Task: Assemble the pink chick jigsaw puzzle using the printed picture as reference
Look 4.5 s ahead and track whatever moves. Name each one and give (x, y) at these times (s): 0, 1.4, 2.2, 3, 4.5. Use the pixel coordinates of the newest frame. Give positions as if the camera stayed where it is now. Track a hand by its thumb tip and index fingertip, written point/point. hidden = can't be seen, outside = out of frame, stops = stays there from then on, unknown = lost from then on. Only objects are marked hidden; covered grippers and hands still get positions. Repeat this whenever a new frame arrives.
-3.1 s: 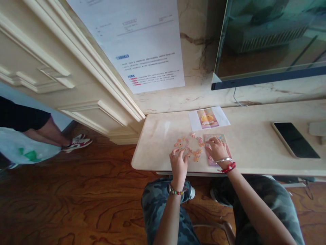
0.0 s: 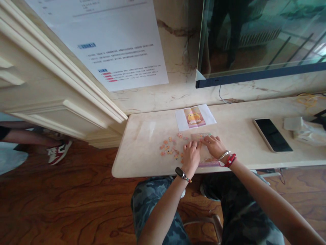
pink patterned jigsaw piece: hidden hidden (179, 136) (204, 142) (205, 140)
left hand: (197, 149)/(202, 143) (182, 151)/(185, 146) (179, 143)/(181, 140) (202, 145)/(202, 141) (202, 150)/(205, 142)
right hand: (205, 144)/(200, 142) (228, 160)/(222, 154) (220, 161)/(214, 158) (208, 146)/(208, 147) (208, 141)/(205, 142)

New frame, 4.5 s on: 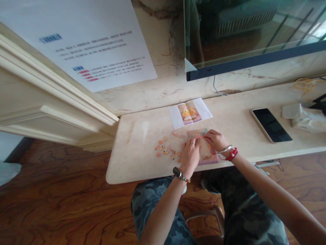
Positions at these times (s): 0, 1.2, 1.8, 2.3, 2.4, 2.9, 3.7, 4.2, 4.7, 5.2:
pink patterned jigsaw piece: (202, 137) (203, 136) (195, 137) (193, 135) (193, 135) (194, 136) (195, 137) (197, 137) (199, 138) (215, 133)
left hand: (199, 148)/(202, 139) (197, 148)/(201, 141) (189, 141)/(194, 138) (191, 140)/(192, 137) (190, 140)/(192, 138) (191, 139)/(194, 136) (192, 143)/(197, 138) (192, 143)/(197, 142) (194, 144)/(198, 138) (190, 147)/(197, 138)
right hand: (205, 137)/(202, 138) (206, 137)/(204, 138) (198, 139)/(197, 138) (196, 138)/(198, 140) (197, 138)/(198, 139) (200, 140)/(199, 140) (200, 144)/(196, 143) (200, 142)/(197, 142) (202, 146)/(203, 148) (218, 135)/(214, 135)

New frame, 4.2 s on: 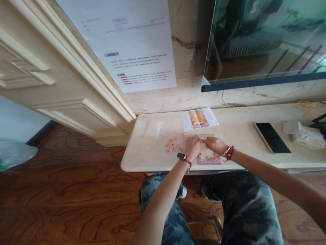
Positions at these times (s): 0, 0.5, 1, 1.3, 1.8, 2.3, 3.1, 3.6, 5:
pink patterned jigsaw piece: (204, 140) (205, 140) (220, 138) (212, 140) (203, 138) (202, 137) (202, 137) (207, 137) (220, 132)
left hand: (199, 144)/(204, 143) (201, 144)/(205, 140) (197, 147)/(204, 140) (198, 145)/(205, 138) (198, 143)/(204, 137) (198, 143)/(204, 137) (197, 142)/(202, 138) (196, 141)/(203, 138) (207, 145)/(211, 141)
right hand: (207, 143)/(204, 143) (208, 147)/(208, 149) (222, 140)/(219, 139) (214, 141)/(213, 143) (203, 139)/(203, 140) (205, 139)/(203, 140) (205, 139)/(202, 140) (210, 139)/(205, 139) (221, 133)/(220, 134)

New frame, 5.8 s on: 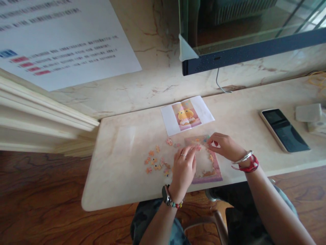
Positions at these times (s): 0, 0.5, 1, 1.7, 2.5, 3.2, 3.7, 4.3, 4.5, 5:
pink patterned jigsaw piece: (219, 136) (219, 137) (220, 137) (205, 145) (198, 143) (195, 145) (195, 146) stops
left hand: (193, 157)/(198, 149) (190, 156)/(191, 151) (190, 156)/(193, 149) (193, 157)/(197, 150) (191, 155)/(194, 148) (190, 155)/(191, 151) (191, 157)/(194, 149) (192, 159)/(195, 148) (193, 160)/(198, 148) (193, 159)/(198, 149)
right hand: (208, 147)/(208, 147) (194, 149)/(193, 150) (225, 141)/(223, 137) (209, 146)/(207, 148) (201, 146)/(198, 144) (197, 146)/(197, 147) (197, 147)/(198, 148) (198, 146)/(197, 145) (200, 147)/(199, 147) (202, 146)/(201, 146)

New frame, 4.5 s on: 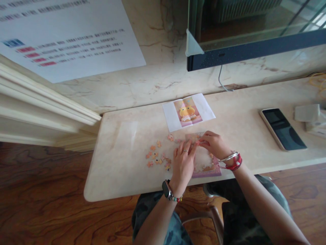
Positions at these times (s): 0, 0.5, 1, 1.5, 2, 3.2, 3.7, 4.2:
small pink jigsaw piece: hidden hidden hidden hidden (221, 143) (203, 139) (202, 139) (202, 143)
right hand: (200, 143)/(199, 143) (202, 143)/(201, 142) (201, 143)/(200, 142) (202, 142)/(199, 144) (220, 136)/(215, 133) (207, 141)/(203, 143) (206, 140)/(203, 142) (206, 144)/(203, 144)

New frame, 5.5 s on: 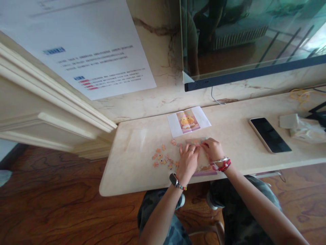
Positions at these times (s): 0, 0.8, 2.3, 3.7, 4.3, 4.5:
peach jigsaw piece: hidden hidden (150, 161) (168, 146) (177, 141) hidden
left hand: (199, 154)/(203, 147) (176, 168)/(179, 161) (151, 160)/(153, 159) (166, 146)/(168, 146) (180, 148)/(181, 147) (180, 147)/(181, 148)
right hand: (204, 145)/(202, 148) (212, 153)/(208, 146) (219, 171)/(215, 161) (221, 171)/(216, 164) stops

